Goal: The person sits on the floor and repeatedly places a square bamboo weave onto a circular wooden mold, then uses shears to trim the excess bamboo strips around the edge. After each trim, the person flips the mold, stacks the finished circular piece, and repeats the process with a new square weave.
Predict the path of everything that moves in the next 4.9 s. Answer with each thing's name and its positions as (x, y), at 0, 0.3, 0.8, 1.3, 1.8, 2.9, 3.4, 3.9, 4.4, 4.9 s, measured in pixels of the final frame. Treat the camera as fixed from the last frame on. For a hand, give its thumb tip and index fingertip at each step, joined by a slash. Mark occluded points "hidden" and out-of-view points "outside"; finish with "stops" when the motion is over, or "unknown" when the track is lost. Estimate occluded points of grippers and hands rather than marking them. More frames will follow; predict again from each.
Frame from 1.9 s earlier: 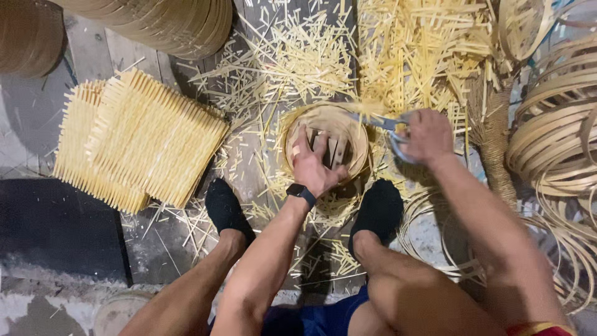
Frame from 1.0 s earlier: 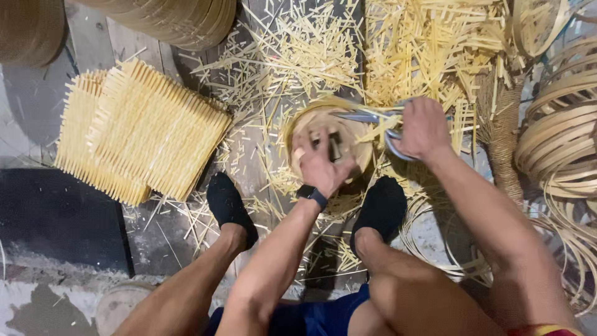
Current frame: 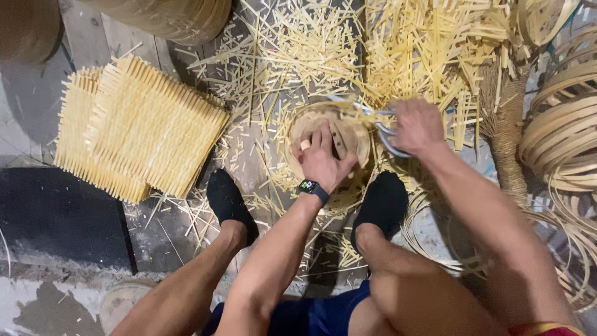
metal shears: (378, 116) (375, 115) (372, 117) (385, 119) (430, 100) (428, 94) stops
round wooden mold with handle: (328, 146) (331, 147) (329, 151) (331, 154) (329, 156) (337, 157) (336, 160) (333, 134) (346, 142) (354, 157)
round woven bamboo tray: (328, 147) (330, 148) (328, 151) (331, 154) (329, 156) (337, 157) (336, 160) (333, 134) (339, 134) (315, 137)
left hand: (353, 158)/(326, 122) (351, 169)/(338, 128) (343, 180)/(345, 139) (338, 179)/(329, 130) (312, 122)/(306, 115) (303, 123)/(300, 122) (296, 152)/(292, 150) (311, 164)/(315, 162) (330, 154)/(325, 136) (270, 123)/(278, 131)
right hand: (389, 129)/(399, 112) (393, 129)/(404, 111) (393, 131)/(405, 112) (400, 129)/(404, 117) (397, 135)/(423, 111) (370, 153)/(377, 146) (371, 158)/(373, 160) (363, 156)/(363, 161) (351, 153)/(369, 134) (371, 166)/(374, 143)

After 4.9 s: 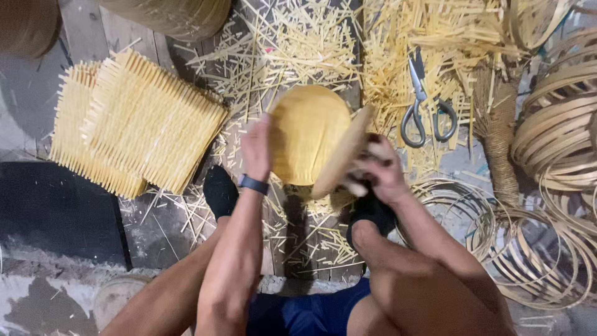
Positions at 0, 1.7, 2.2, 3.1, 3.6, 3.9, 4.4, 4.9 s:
round woven bamboo tray: (309, 134) (320, 116) hidden hidden hidden hidden hidden hidden
square bamboo weave: (154, 120) (154, 120) (154, 120) (154, 120) (154, 120) (143, 106) (103, 89) (322, 121)
left hand: (264, 121)/(272, 129) (299, 174)/(315, 153) outside (162, 30)/outside (185, 143)/(162, 123) (184, 150)/(162, 130) (134, 133)/(137, 114) (294, 168)/(289, 145)
right hand: (363, 163)/(367, 141) (367, 164)/(367, 166) (367, 162)/(366, 162) (365, 159)/(364, 159) (366, 157)/(366, 158) (367, 158)/(366, 160) (371, 150)/(366, 153) (368, 130)/(370, 120)

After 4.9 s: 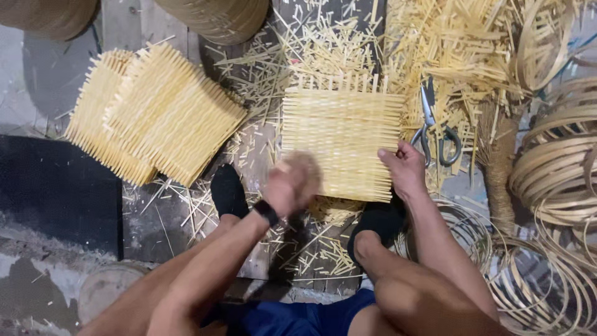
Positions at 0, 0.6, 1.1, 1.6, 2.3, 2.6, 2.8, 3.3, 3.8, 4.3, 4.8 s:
thin bamboo hoop: hidden hidden outside (399, 189) (383, 272) (374, 225) (350, 115) (346, 152) (335, 137) (343, 141) (343, 142)
left hand: (306, 182)/(303, 160) (290, 149)/(279, 140) (264, 126)/(247, 115) (344, 81)/(369, 85) (337, 132)/(339, 193) (332, 141)/(346, 164) (255, 122)/(277, 126) (269, 110)/(271, 135) (268, 120)/(277, 119) (299, 138)/(294, 128) (301, 136)/(296, 129)
right hand: (380, 153)/(383, 144) (390, 149)/(402, 142) outside (470, 253)/(456, 241) (349, 205)/(354, 205) (353, 170)/(372, 147) (471, 120)/(431, 123) (446, 125)/(412, 153) (399, 135)/(396, 135) (389, 142)/(393, 135) (389, 145)/(392, 138)

